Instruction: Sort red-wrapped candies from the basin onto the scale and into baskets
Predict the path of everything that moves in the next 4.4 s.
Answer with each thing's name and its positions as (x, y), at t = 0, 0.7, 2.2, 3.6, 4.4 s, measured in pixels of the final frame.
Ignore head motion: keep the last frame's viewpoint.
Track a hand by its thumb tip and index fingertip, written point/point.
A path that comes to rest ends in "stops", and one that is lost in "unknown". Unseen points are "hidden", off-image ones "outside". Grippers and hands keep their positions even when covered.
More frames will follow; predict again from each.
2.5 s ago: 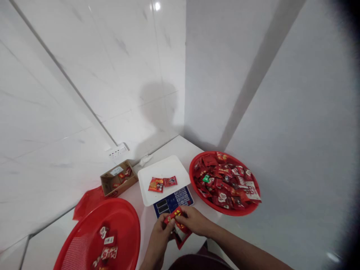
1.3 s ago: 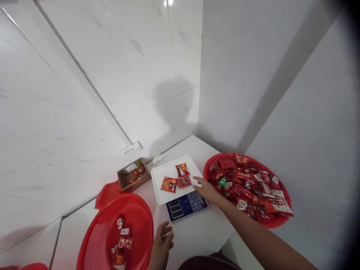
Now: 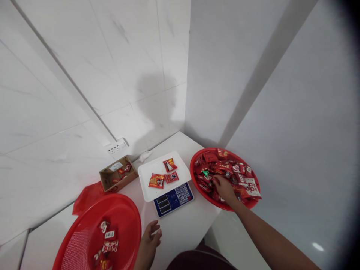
small red and orange candy: hidden (177, 186) (165, 184) stops
left hand: (160, 228)/(157, 223) (159, 230)/(157, 225) (154, 245)/(153, 238) (150, 250)/(148, 244) (164, 232)/(162, 228)
right hand: (215, 180)/(212, 176) (179, 185)/(175, 180) (197, 193)/(193, 188) (167, 176)/(165, 169) (222, 176)/(220, 175)

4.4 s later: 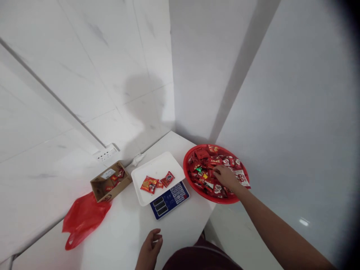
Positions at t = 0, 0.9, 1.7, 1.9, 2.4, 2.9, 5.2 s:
small dark red candy: hidden (185, 175) (153, 173) stops
left hand: (162, 236)/(160, 231) (165, 240)/(164, 233) (157, 247)/(156, 239) (156, 250)/(156, 241) (155, 251)/(155, 242) (150, 261)/(151, 251) unknown
right hand: (214, 172)/(212, 171) (187, 173)/(185, 171) (165, 173)/(166, 169) (173, 190)/(172, 187) (177, 212)/(175, 208) (175, 227)/(174, 222) (206, 166)/(204, 163)

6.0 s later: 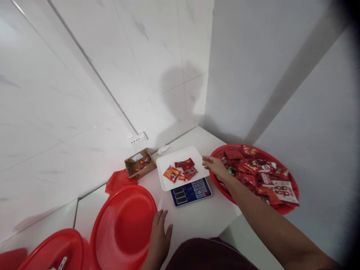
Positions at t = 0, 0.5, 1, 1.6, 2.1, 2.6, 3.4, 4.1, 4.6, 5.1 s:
red plastic mesh basket: (124, 231) (124, 231) (124, 231) (124, 231) (124, 231) (124, 231) (124, 231) (124, 231) (123, 235) (134, 233)
small red and orange candy: (182, 177) (182, 177) (182, 177) (181, 178) (203, 169) hidden hidden hidden hidden hidden
small dark red candy: (179, 164) (179, 164) (179, 164) (179, 164) (179, 164) (179, 164) (179, 164) (177, 156) hidden hidden
left hand: (168, 225)/(166, 212) (160, 227)/(159, 215) (156, 240)/(150, 223) (156, 239)/(151, 222) (157, 237)/(152, 221) (158, 235)/(153, 220) (156, 240)/(153, 225) (155, 236)/(153, 223) (158, 233)/(156, 219) (162, 249)/(163, 227)
right hand: (203, 163)/(201, 158) (211, 178)/(208, 175) (187, 185)/(188, 174) (182, 181)/(182, 177) (202, 172)/(202, 168) (218, 171)/(219, 167) (182, 172)/(180, 166) (175, 159)/(173, 152) (231, 172)/(231, 165) (184, 178)/(185, 170)

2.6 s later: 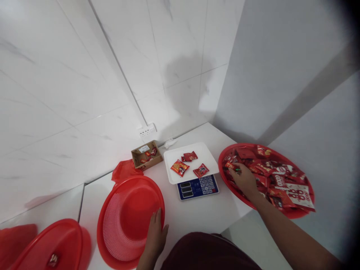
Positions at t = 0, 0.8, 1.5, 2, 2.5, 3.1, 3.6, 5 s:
red plastic mesh basket: (131, 222) (131, 222) (131, 222) (131, 221) (142, 221) (143, 219) (142, 218) (123, 206)
orange and red snack packet: (180, 168) (180, 168) (180, 168) (180, 168) (180, 168) (180, 168) (176, 170) (132, 225)
red packet with dark picture: (201, 170) (201, 170) (201, 170) (201, 170) (201, 169) (164, 188) (150, 194) (150, 194)
small dark red candy: (185, 158) (185, 158) (188, 151) hidden hidden hidden hidden hidden
dark red square packet: (191, 156) (191, 156) (191, 156) (191, 156) (191, 156) (191, 156) (184, 161) (138, 204)
tiny red candy: hidden (192, 167) (193, 167) (193, 167) (193, 167) (167, 185) (122, 214) (122, 214)
left hand: (165, 225)/(159, 210) (163, 229)/(159, 215) (162, 226)/(159, 213) (165, 223)/(162, 210) (169, 238)/(170, 218) (174, 242)/(171, 219) (175, 239)/(170, 217) (148, 221)/(147, 208)
right hand: (230, 168)/(231, 164) (191, 166)/(189, 161) (186, 153)/(184, 146) (245, 170)/(244, 163) (193, 173)/(193, 164) (163, 181)/(163, 169) (176, 171)/(178, 163) (247, 168)/(242, 164)

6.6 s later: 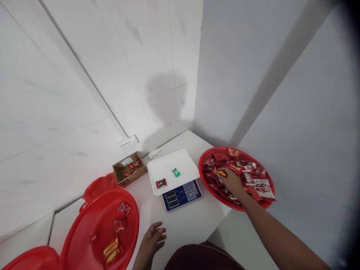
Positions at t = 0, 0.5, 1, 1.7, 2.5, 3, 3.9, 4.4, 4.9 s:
red, yellow and white candy packet: (222, 173) (184, 165) (184, 165) (184, 165) (184, 165) (184, 165) (175, 165) stops
left hand: (162, 227)/(162, 224) (158, 233)/(158, 229) (163, 230)/(163, 226) (161, 233)/(161, 230) (157, 240)/(157, 235) (155, 241)/(156, 235) (118, 244)/(119, 239) unknown
right hand: (218, 174)/(217, 170) (207, 179)/(205, 171) (212, 180)/(214, 171) (220, 176)/(218, 172) (178, 173)/(176, 169) (176, 194)/(173, 189) (177, 173)/(177, 164) (198, 208)/(194, 201) (191, 210)/(187, 204)

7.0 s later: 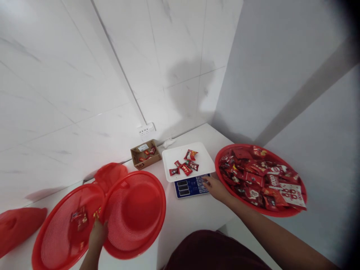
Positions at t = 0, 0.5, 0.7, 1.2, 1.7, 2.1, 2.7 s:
red, yellow and white candy packet: (191, 154) (191, 154) (191, 154) (193, 154) (146, 190) stops
right hand: (204, 182)/(200, 178) (198, 170)/(195, 168) (196, 162)/(194, 158) (194, 155)/(192, 154) (183, 170)/(184, 159) (187, 169)/(184, 163) (190, 166)/(190, 163)

